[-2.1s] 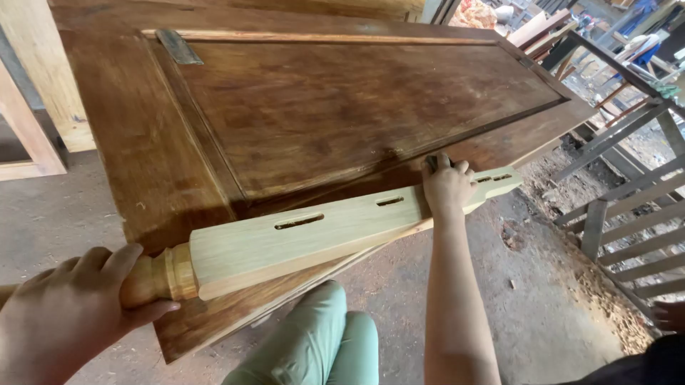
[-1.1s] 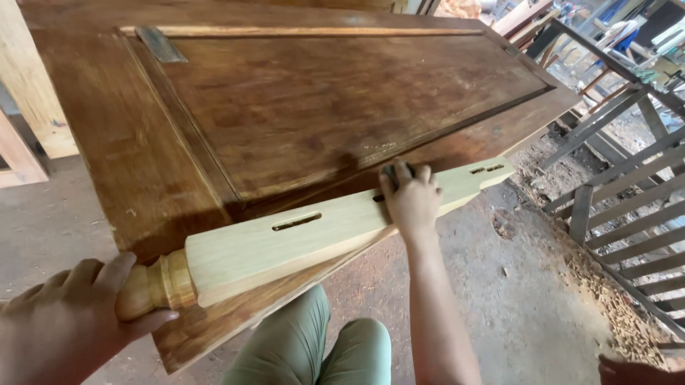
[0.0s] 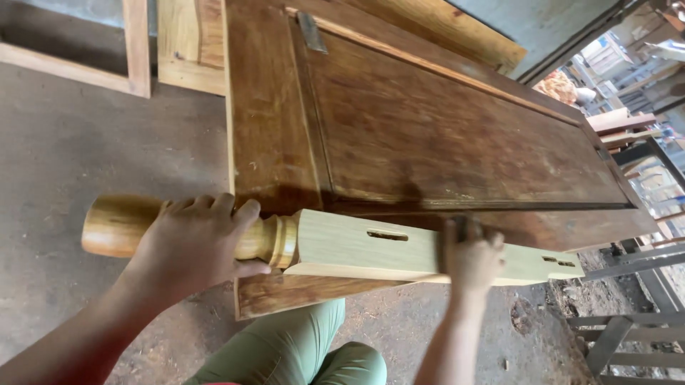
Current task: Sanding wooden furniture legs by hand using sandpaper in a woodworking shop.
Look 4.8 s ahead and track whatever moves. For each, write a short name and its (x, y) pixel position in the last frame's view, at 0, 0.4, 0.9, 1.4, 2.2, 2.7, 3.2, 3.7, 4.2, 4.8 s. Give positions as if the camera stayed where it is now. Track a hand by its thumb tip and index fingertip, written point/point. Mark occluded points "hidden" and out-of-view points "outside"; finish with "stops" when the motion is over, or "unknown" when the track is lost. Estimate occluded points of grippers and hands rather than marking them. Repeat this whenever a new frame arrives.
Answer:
turned wooden leg with mortise slots: (372, 244) (372, 247) (372, 247) (369, 248) (376, 249) stops
dark sandpaper block: (458, 232) (344, 211) (368, 215) (424, 227) (364, 219) (328, 212) (326, 213) (327, 214) (326, 211) (367, 223)
left hand: (264, 275)/(242, 207) (267, 273)/(237, 209) (269, 275)/(250, 211) (270, 277)/(247, 211) (272, 280)/(245, 215) (274, 272)/(270, 210) (271, 276)/(275, 213) (270, 273)/(288, 228) (254, 272)/(240, 209) (194, 258)/(163, 208)
right hand: (451, 223)/(472, 216) (331, 212)/(351, 191) (357, 209)/(377, 197) (415, 223)/(434, 210) (354, 217)/(370, 199) (310, 214)/(328, 188) (309, 215)/(327, 189) (310, 215)/(328, 189) (309, 214)/(329, 188) (359, 221)/(371, 206)

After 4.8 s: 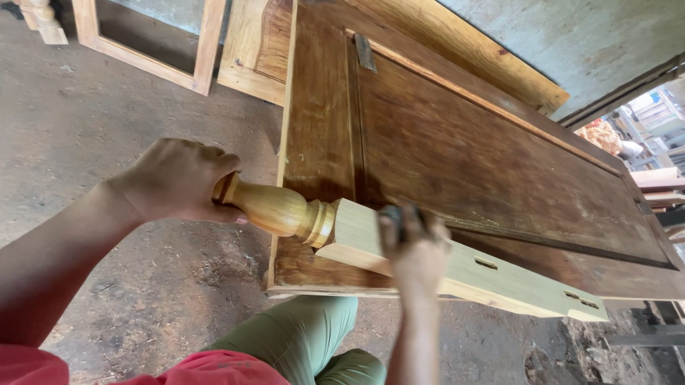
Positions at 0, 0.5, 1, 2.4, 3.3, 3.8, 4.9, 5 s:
turned wooden leg with mortise slots: (405, 248) (401, 245) (398, 242) (393, 238) stops
dark sandpaper block: (397, 221) (360, 214) (455, 247) (527, 267) (527, 267) (524, 265) (474, 247) (485, 256)
left hand: (243, 223)/(225, 176) (243, 225)/(218, 176) (245, 228)/(211, 169) (340, 262)/(332, 195) (339, 262)/(334, 194) (337, 261)/(330, 196) (332, 264)/(320, 198) (335, 263)/(327, 197)
right hand: (390, 218)/(403, 207) (353, 213)/(373, 193) (453, 241)/(473, 235) (519, 260)/(537, 262) (519, 260)/(537, 259) (517, 257)/(536, 258) (465, 239)/(486, 234) (480, 244)/(497, 240)

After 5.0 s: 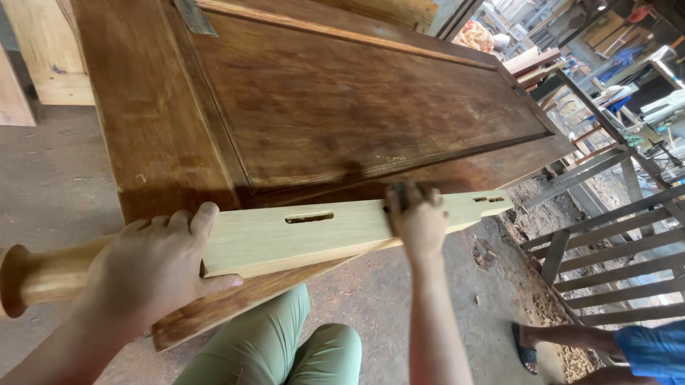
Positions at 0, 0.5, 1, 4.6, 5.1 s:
turned wooden leg with mortise slots: (293, 233) (292, 231) (295, 233) (253, 266) (294, 243)
dark sandpaper block: (401, 199) (419, 196) (444, 194) (482, 195) (432, 191)
left hand: (239, 284)/(196, 215) (239, 285)/(192, 218) (243, 289)/(198, 215) (164, 300)/(143, 250) (249, 296)/(205, 229)
right hand: (392, 190)/(407, 179) (410, 192)/(427, 184) (434, 189)/(450, 183) (476, 187)/(484, 191) (421, 188)/(438, 181)

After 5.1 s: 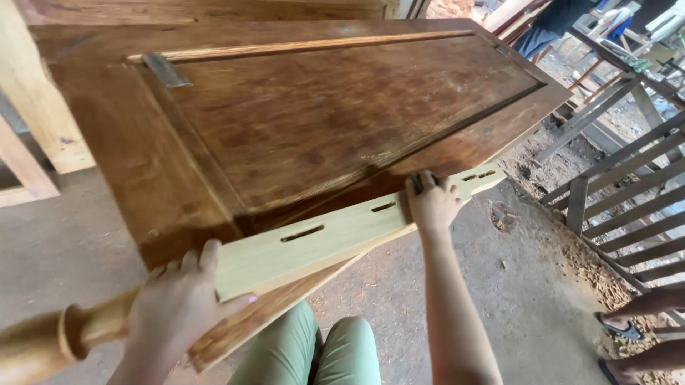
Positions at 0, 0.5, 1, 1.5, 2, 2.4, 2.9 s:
turned wooden leg with mortise slots: (289, 248) (286, 249) (287, 251) (282, 254) (292, 265) (290, 260) (289, 221)
dark sandpaper block: (421, 183) (286, 218) (345, 211) (354, 216) (456, 252) (430, 246) (422, 215)
left hand: (252, 300)/(206, 245) (243, 302)/(199, 241) (242, 301)/(204, 234) (244, 304)/(200, 239) (89, 329)/(32, 273) (10, 333)/(4, 320) (12, 278)/(8, 272)
right hand: (409, 181)/(426, 172) (273, 221)/(290, 202) (333, 210)/(344, 193) (345, 212)/(357, 200) (463, 237)/(474, 231) (446, 238)/(444, 228) (434, 201)/(430, 194)

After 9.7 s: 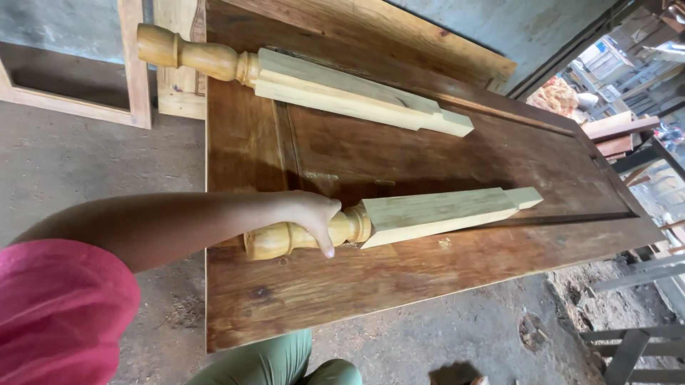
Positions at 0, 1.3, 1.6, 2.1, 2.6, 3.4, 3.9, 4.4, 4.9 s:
turned wooden leg with plain faces: (415, 215) (395, 232) (365, 239) (349, 233) (354, 237) (352, 242) (347, 245) (345, 241) (349, 248)
dark sandpaper block: hidden (315, 321) (273, 333) (411, 238) (408, 199) (298, 223) (400, 223) (430, 227) (328, 229)
left hand: (327, 257)/(329, 217) (275, 292)/(299, 246) (225, 303)/(262, 239) (198, 304)/(215, 246) (199, 285)/(230, 230) (209, 268)/(215, 223) (210, 270)/(221, 216) stops

